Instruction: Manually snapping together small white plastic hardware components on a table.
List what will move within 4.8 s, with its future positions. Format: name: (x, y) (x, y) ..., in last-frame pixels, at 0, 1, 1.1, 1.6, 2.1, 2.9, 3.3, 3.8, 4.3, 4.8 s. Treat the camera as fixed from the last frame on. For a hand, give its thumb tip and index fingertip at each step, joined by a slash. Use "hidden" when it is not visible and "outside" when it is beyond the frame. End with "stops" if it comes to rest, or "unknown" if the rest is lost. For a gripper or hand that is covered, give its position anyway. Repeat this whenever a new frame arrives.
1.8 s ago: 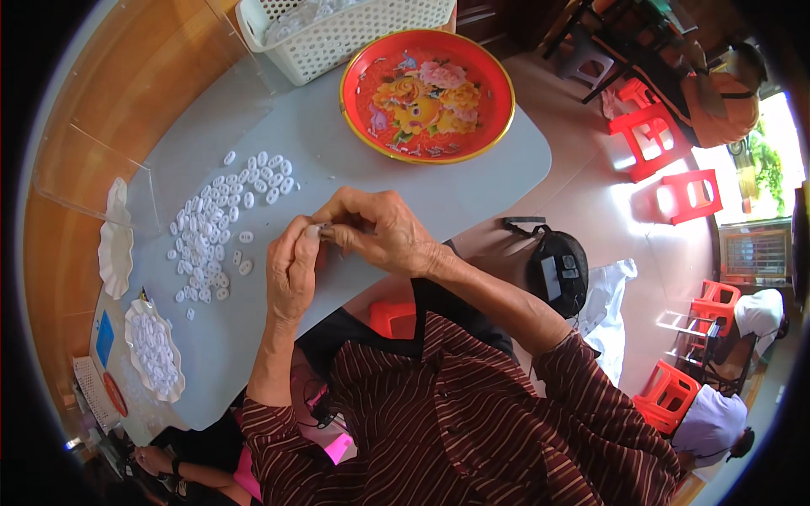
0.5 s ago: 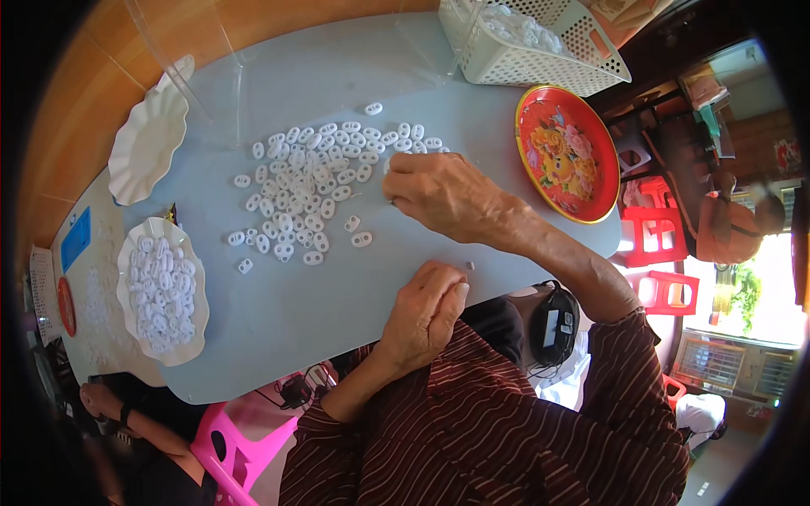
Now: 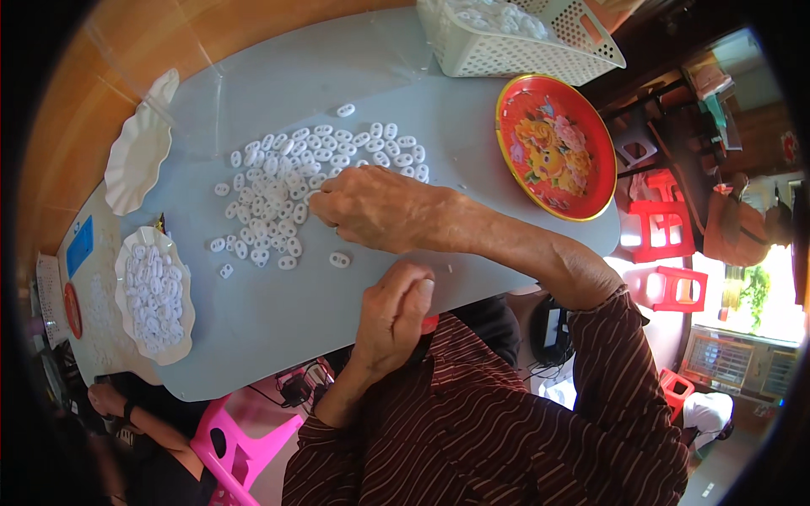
white oval two-hole plastic base: (358, 227) (422, 231) (427, 244) (436, 258) (439, 258) (423, 236) (424, 235) (430, 241) stops
left hand: (425, 283)/(428, 285) (426, 236)/(427, 237) (427, 244)/(432, 245) (436, 262)/(437, 261) (438, 260)/(442, 262) (420, 239)/(424, 239) (421, 239)/(423, 237) (428, 244)/(428, 241) stops
right hand: (346, 217)/(346, 212) (446, 228)/(448, 223) (471, 209)/(472, 206) (549, 189)/(549, 191) (547, 174)/(543, 165) (438, 225)/(431, 214) (442, 224)/(436, 213) (446, 228)/(438, 231) (442, 237)/(436, 235) (441, 230)/(438, 237)

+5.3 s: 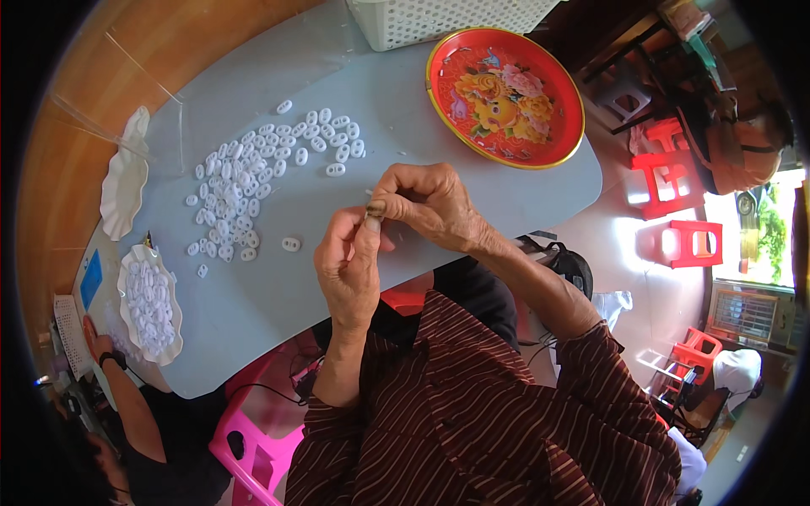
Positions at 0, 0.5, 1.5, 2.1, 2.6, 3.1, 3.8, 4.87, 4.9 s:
white oval two-hole plastic base: (375, 213) (369, 202) (374, 199) (376, 192) (375, 192) (372, 197) (377, 198) hidden hidden
white oval two-hole plastic cover: hidden hidden (359, 182) (372, 178) (369, 183) (369, 189) (374, 194) hidden hidden
left hand: (374, 217)/(380, 219) (315, 170)/(317, 159) (351, 177)/(352, 188) (359, 175)/(359, 187) (357, 179)/(353, 199) (356, 183)/(349, 204) (361, 189)/(361, 207) (368, 284)/(370, 290) (368, 284)/(370, 290)
right hand: (375, 206)/(381, 214) (376, 205)/(377, 202) (379, 199)/(379, 178) (382, 190)/(374, 166) (371, 213)/(368, 174) (370, 214)/(367, 179) (373, 214)/(381, 192) (310, 239)/(301, 228) (313, 241)/(304, 230)

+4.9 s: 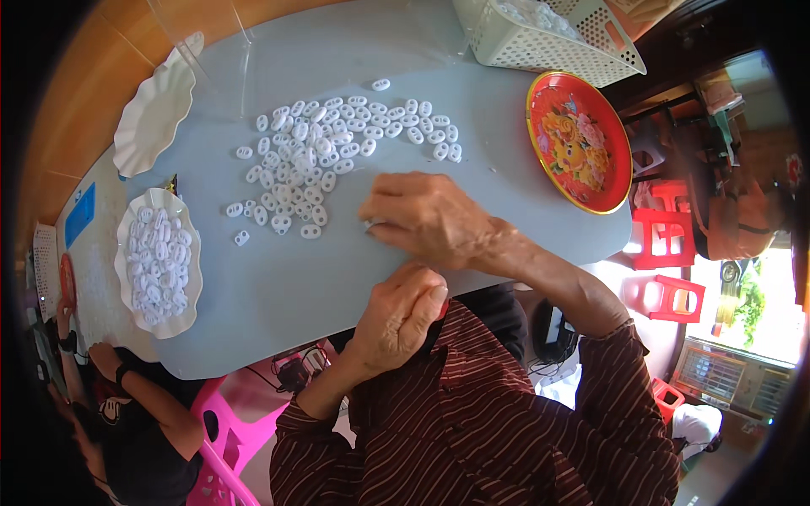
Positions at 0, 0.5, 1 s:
right hand: (381, 233)/(376, 220) (342, 185)/(332, 178) (348, 178)/(340, 178)

